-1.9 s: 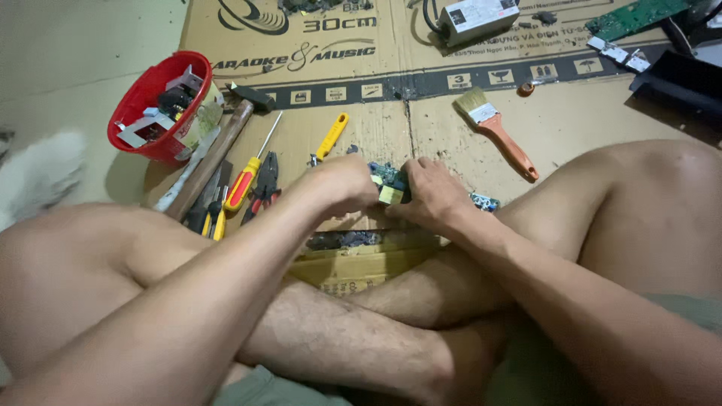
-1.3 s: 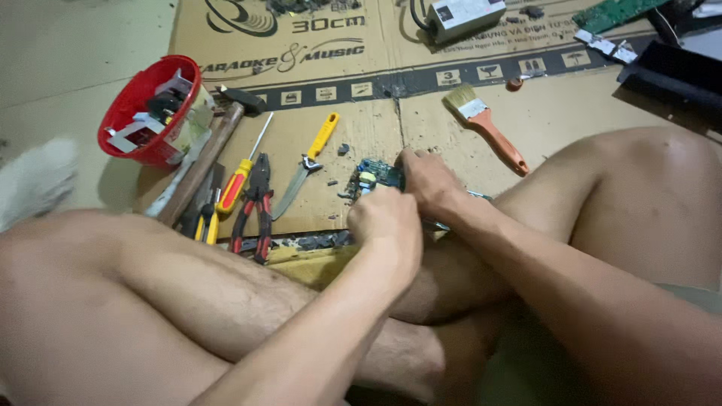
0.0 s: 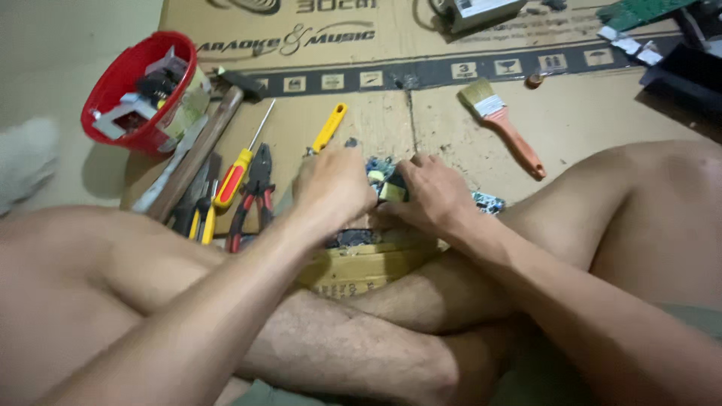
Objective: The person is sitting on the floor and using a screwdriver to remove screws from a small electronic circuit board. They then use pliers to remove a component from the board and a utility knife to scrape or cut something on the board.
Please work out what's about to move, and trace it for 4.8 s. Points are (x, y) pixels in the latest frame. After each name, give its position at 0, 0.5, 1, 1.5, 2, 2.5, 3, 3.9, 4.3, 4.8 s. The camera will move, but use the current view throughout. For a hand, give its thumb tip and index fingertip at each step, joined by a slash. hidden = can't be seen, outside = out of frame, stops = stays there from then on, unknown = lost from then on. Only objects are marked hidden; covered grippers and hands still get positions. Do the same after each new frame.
flathead screwdriver with amber handle: (360, 192) (355, 194) (333, 186) (362, 156) (382, 152) (377, 155) (386, 160) (371, 145) (350, 173) (349, 194)
left hand: (367, 190)/(355, 188) (360, 203)/(367, 200) (346, 197)/(349, 200) (375, 180)/(365, 170) (367, 179)/(369, 167) (366, 180)/(369, 171) (359, 170)/(375, 165) (350, 167)/(365, 165) (355, 182)/(344, 185) (344, 207)/(347, 203)

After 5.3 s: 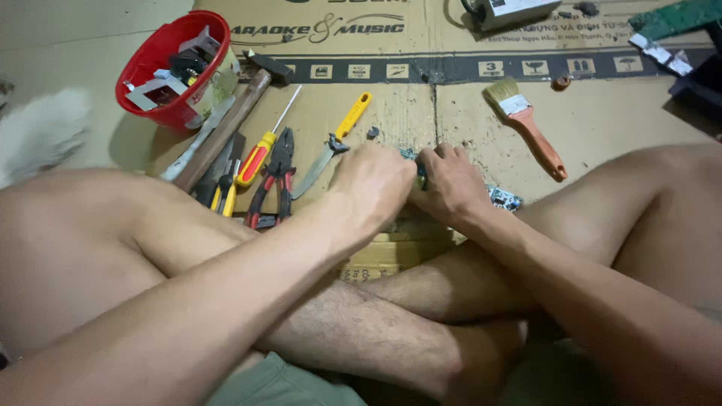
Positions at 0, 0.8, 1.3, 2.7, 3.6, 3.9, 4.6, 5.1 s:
left hand: (382, 184)/(387, 190) (378, 188)/(366, 193) (411, 210)/(414, 214) (377, 214)/(371, 210) (407, 205)/(399, 204) (407, 210)/(391, 192) (382, 209)/(381, 217) (395, 191)/(381, 178)
right hand: (408, 179)/(420, 171) (403, 193)/(421, 171) (412, 188)/(421, 169) (399, 194)/(422, 162) (413, 194)/(431, 154) (402, 188)/(434, 154) stops

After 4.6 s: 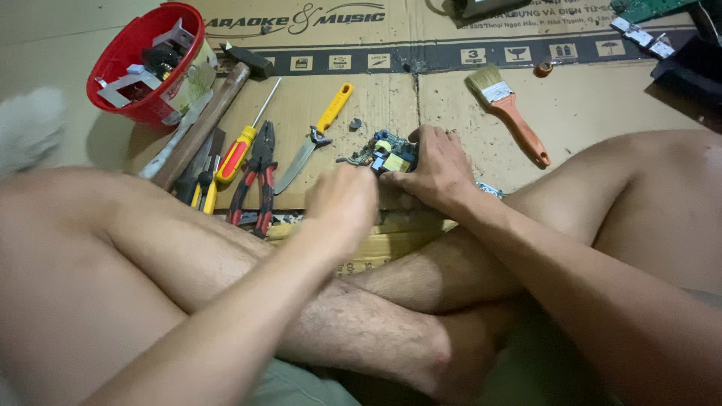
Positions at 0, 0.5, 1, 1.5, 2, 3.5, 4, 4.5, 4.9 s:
flathead screwdriver with amber handle: hidden hidden hidden (367, 174) hidden (276, 193) stops
red and black pliers: (259, 171) (259, 171) (259, 171) (259, 171) (259, 171) (282, 137) (322, 161) (333, 158) (354, 171)
left hand: (362, 199)/(363, 208) (376, 180)/(362, 168) (362, 202)/(357, 189) (390, 195)/(370, 183) (340, 182)/(343, 164) (273, 171)/(262, 163) (306, 175)/(293, 149) (322, 182)/(297, 160) (354, 187)/(325, 195)
right hand: (386, 177)/(414, 140) (384, 176)/(415, 140) (386, 177)/(418, 140) (383, 177)/(418, 141) (392, 172)/(411, 150) (397, 167)/(415, 145) (396, 169)/(414, 148) (395, 173)/(413, 149) (392, 174)/(413, 145)

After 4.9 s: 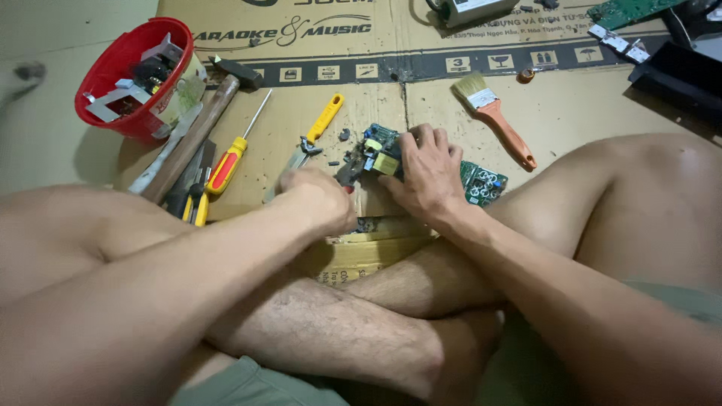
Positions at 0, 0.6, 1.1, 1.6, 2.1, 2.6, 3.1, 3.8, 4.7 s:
red and black pliers: (345, 180) (332, 185) (343, 195) (312, 169) (290, 173) (290, 173) (290, 173) (290, 173) (320, 177)
small dark electronic component: (358, 156) (345, 138) (378, 154) (376, 164) (363, 178) (363, 180) (369, 174) (380, 165) (386, 162)
left hand: (347, 196)/(317, 205) (339, 215)/(338, 222) (337, 232)/(327, 234) (321, 173)/(310, 161) (358, 178)/(355, 171) (357, 188)/(358, 187) (358, 171)/(358, 172) (308, 152)/(308, 154) (314, 178)/(296, 163)
right hand: (384, 182)/(402, 153) (388, 178)/(406, 152) (379, 167)/(372, 142) (381, 163)/(383, 149) (365, 169)/(362, 175) (367, 178)/(364, 184) (367, 170)/(366, 177) (378, 150)/(379, 156) (383, 157)/(384, 156)

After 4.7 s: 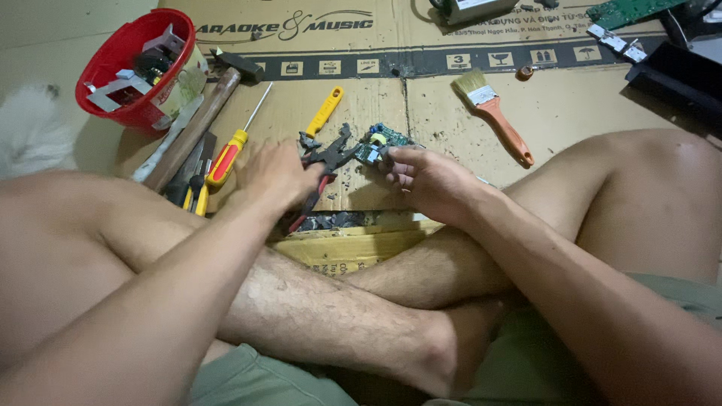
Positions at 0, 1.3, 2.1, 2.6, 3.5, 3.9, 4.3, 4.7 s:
red and black pliers: (322, 167) (257, 152) stops
knife with yellow handle: (308, 136) (310, 134) (306, 148) (312, 148) (348, 127) (363, 163) (355, 185) (353, 187)
left hand: (314, 171)/(296, 156) (304, 165)/(303, 162) (301, 168)/(288, 167) (301, 175)/(301, 167) (338, 146)/(350, 127) (364, 160)/(371, 144) (375, 157)/(371, 146) (374, 157)/(378, 144)

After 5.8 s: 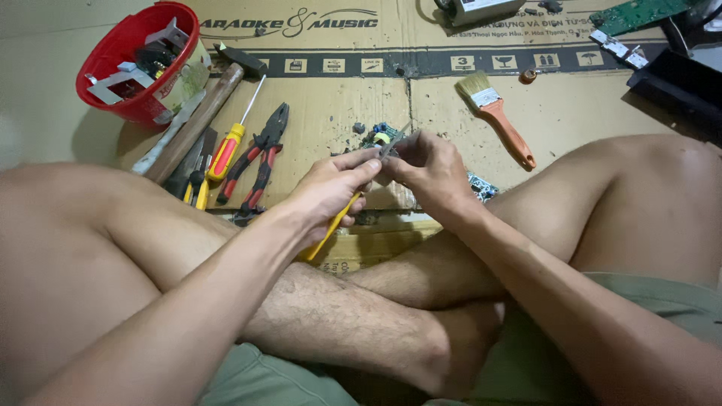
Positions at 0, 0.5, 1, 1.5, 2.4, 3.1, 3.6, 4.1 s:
knife with yellow handle: (360, 192) (360, 181) (354, 180) (331, 197) (330, 179) (369, 160) (342, 218) (350, 207)
left hand: (376, 160)/(382, 151) (372, 153)/(383, 146) (366, 149)/(371, 150) (371, 144)/(370, 158) (368, 162)/(361, 163) (369, 159)/(379, 162) (381, 152)/(380, 137) (380, 154)/(383, 140)
right hand: (378, 163)/(393, 152) (381, 150)/(384, 149) (378, 157)/(393, 136) (381, 156)/(376, 152) (393, 158)/(391, 140) (395, 145)/(390, 147) (388, 144)/(386, 150) (388, 143)/(386, 148)

